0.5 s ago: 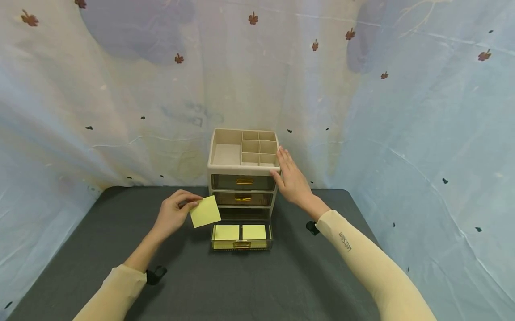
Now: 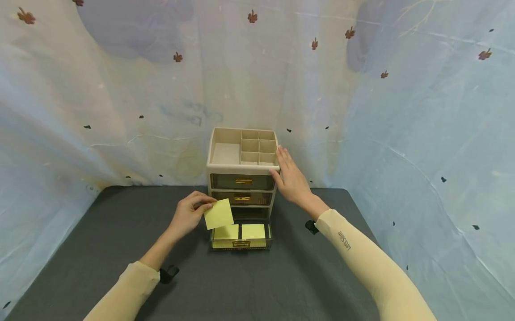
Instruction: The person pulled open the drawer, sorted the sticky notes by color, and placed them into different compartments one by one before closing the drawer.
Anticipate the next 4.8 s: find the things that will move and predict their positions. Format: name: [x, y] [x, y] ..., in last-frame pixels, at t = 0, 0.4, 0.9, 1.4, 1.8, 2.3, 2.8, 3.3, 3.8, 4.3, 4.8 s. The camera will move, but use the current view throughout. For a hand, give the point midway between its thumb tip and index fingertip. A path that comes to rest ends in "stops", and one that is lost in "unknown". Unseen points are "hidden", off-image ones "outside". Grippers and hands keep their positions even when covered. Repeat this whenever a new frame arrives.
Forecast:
yellow sticky note pad: [219, 214] [229, 218] [237, 226] [241, 230] stops
left hand: [210, 204] [222, 209] [234, 218] [239, 224] [237, 225] [238, 227] [239, 229] [239, 219] [235, 226] [233, 244] [234, 256]

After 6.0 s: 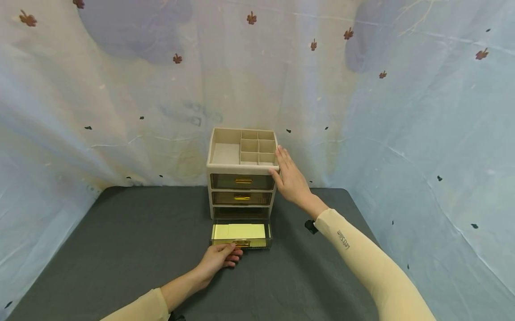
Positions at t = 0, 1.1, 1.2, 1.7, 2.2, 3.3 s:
clear drawer with gold handle: [241, 235] [240, 230] [240, 229] [240, 225] [240, 221] [240, 213]
left hand: [234, 248] [235, 241] [235, 240] [235, 234] [235, 229] [236, 218]

